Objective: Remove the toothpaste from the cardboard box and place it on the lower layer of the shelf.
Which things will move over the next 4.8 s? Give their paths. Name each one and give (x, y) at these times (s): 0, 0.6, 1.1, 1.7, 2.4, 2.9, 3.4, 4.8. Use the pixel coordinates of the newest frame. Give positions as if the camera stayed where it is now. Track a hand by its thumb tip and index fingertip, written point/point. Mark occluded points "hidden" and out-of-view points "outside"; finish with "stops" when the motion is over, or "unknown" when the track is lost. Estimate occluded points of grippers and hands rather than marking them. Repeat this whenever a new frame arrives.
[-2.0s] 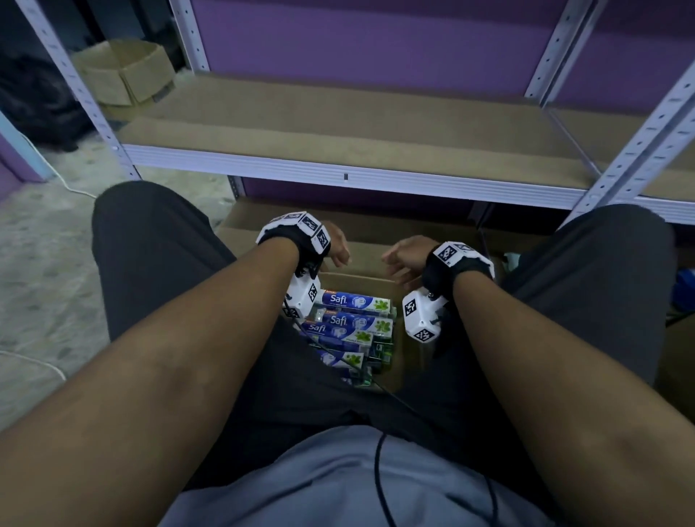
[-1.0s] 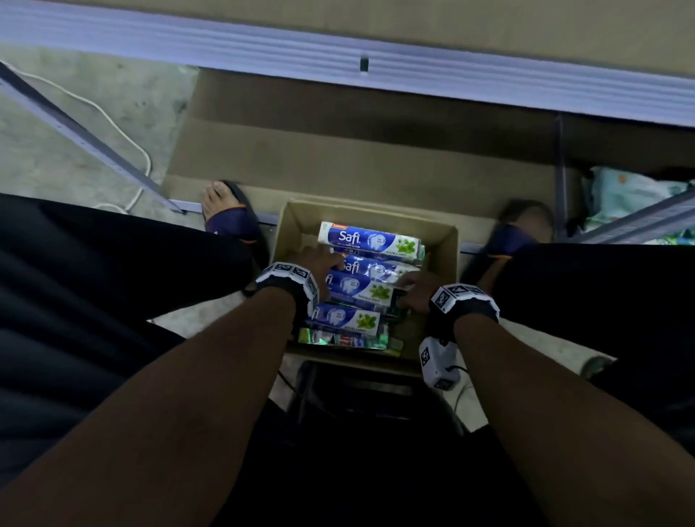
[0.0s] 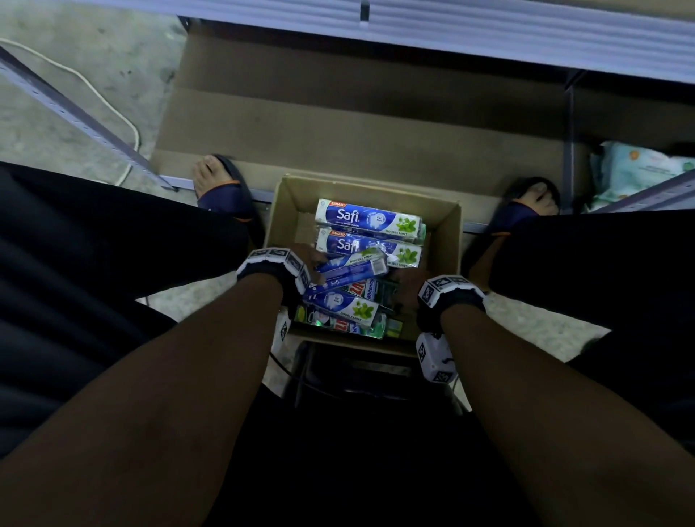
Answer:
blue Safi toothpaste box: (347, 272) (340, 258) (338, 257) (326, 239) (337, 263) (348, 267) (344, 263) (362, 245)
green Zact toothpaste box: (367, 290) (366, 296) (369, 291) (384, 265) (386, 259) (378, 263) (379, 261) (443, 191)
left hand: (325, 281)/(323, 259) (331, 271)/(325, 262) (330, 268)/(322, 259) (323, 251)/(300, 237) (336, 264)/(319, 264) (351, 276)/(336, 271) (349, 260)/(337, 267) (371, 190)/(345, 146)
right hand: (386, 298)/(387, 279) (371, 298)/(388, 295) (380, 286)/(387, 284) (407, 268)/(416, 268) (388, 275)/(396, 283) (376, 280)/(387, 286) (356, 262)/(408, 243) (404, 209)/(450, 159)

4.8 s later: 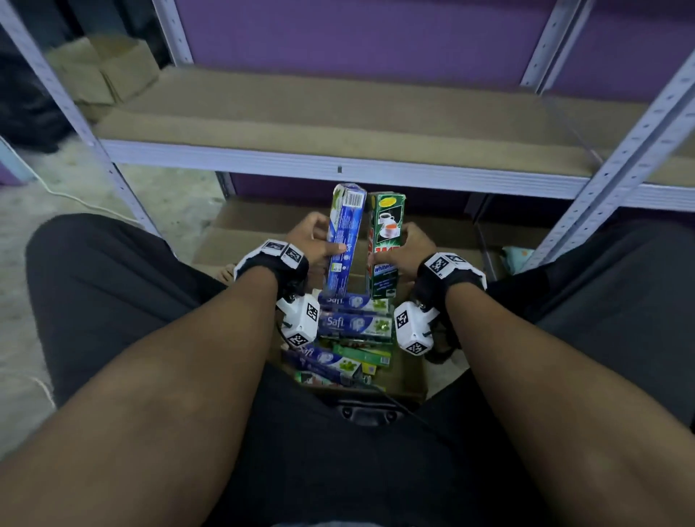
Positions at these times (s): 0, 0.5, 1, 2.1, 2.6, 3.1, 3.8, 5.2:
blue Safi toothpaste box: (342, 239) (344, 111) (340, 114) (341, 115) (311, 141) stops
green Zact toothpaste box: (386, 243) (408, 109) (407, 100) (410, 122) (421, 148) stops
blue Safi toothpaste box: (354, 325) (354, 325) (354, 325) (354, 325) (354, 325) (354, 325) (356, 321) (360, 311)
left hand: (347, 245)/(332, 227) (352, 100)/(332, 90) (343, 98)/(327, 91) (347, 116)/(339, 105) (372, 135)/(369, 123) (353, 240)/(353, 236) (335, 325)/(336, 328) (330, 337)/(335, 322)
right hand: (367, 259)/(390, 235) (387, 124)/(404, 112) (390, 99)/(413, 99) (401, 121)/(404, 115) (400, 151)/(401, 139) (380, 234)/(380, 228) (367, 320)/(370, 308) (380, 331)/(379, 318)

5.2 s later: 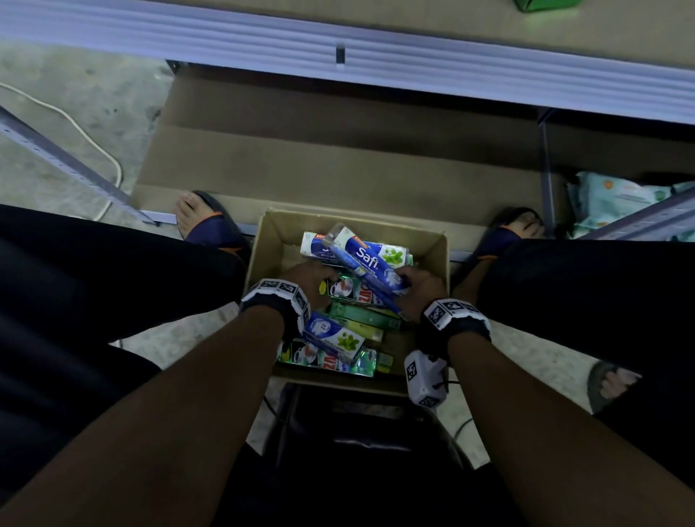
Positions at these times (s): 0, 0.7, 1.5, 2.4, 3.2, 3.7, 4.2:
blue Safi toothpaste box: (367, 264) (373, 263) (373, 275) (366, 302) (370, 297) (381, 277) (392, 255)
green Zact toothpaste box: (350, 289) (361, 293) (343, 290) (333, 297) (334, 298) (338, 287) (324, 262)
left hand: (327, 300)/(334, 276) (347, 310)/(357, 273) (331, 310)/(320, 274) (329, 314)/(320, 316) (324, 311)/(321, 306) (334, 310)/(325, 296) (330, 292)/(309, 259)
right hand: (393, 296)/(392, 274) (394, 298)/(393, 275) (388, 308)/(386, 290) (356, 333)/(373, 318) (348, 316)/(377, 298) (360, 304)/(385, 277) (370, 294)/(393, 252)

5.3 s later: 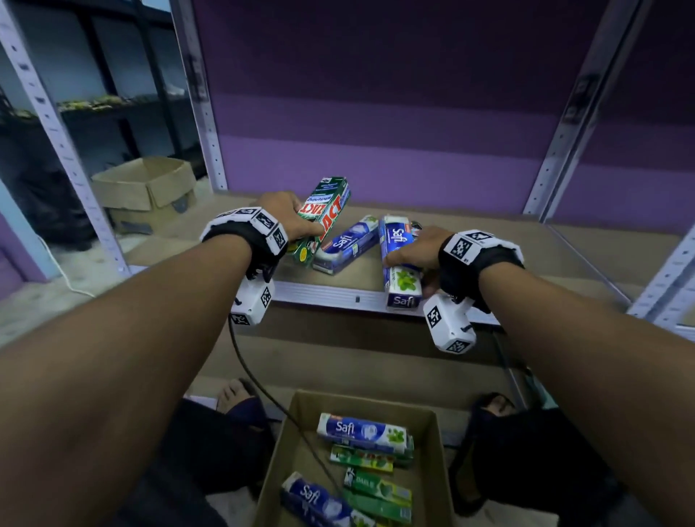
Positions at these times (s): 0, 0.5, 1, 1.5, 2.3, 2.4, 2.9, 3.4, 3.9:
blue Safi toothpaste box: (400, 261) (388, 253) stops
green Zact toothpaste box: (319, 217) (314, 239) (321, 232) (313, 238) stops
blue Safi toothpaste box: (320, 504) (320, 504) (320, 504) (320, 504) (320, 504) (320, 504) (320, 504) (320, 504) (341, 499)
left hand: (323, 231)/(305, 219) (318, 244)/(297, 236) (323, 234)/(313, 221) (331, 234)/(325, 222) (342, 312)/(341, 305) (343, 330)/(342, 325) (334, 426)/(334, 425) (311, 489)/(319, 479) (318, 505)/(327, 497)
right hand: (383, 264)/(398, 258) (367, 248)/(391, 249) (370, 242)/(395, 239) (399, 239)/(401, 239) (407, 335)/(403, 327) (400, 353)/(397, 348) (393, 437)/(396, 440) (384, 476)/(392, 475) (380, 496)/(384, 481)

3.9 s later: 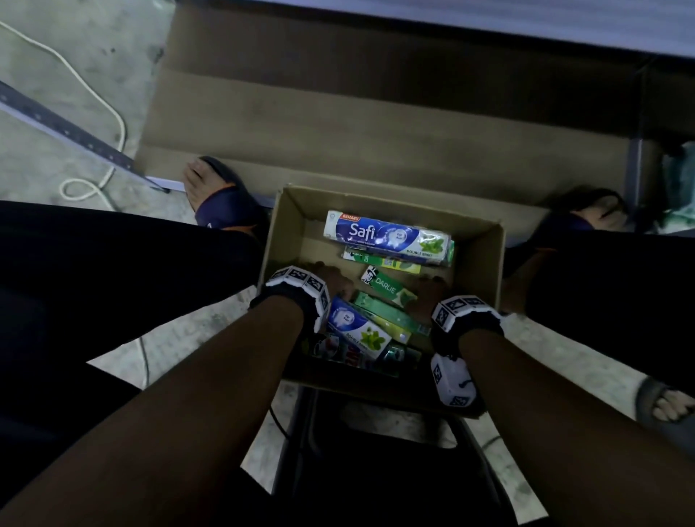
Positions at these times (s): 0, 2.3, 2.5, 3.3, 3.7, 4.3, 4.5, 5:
blue Safi toothpaste box: (353, 327) (349, 401) (346, 463) hidden hidden hidden hidden hidden
small green Darlie toothpaste box: (391, 288) (406, 302) (408, 300) (420, 289) (443, 290) hidden hidden outside
left hand: (328, 311)/(340, 300) (349, 310)/(331, 306) (349, 309)/(332, 305) (358, 303)/(333, 266) (360, 295)/(318, 242) unknown
right hand: (400, 295)/(407, 276) (382, 307)/(413, 294) (390, 311)/(413, 300) (401, 310)/(429, 263) (411, 316)/(432, 270) outside unknown

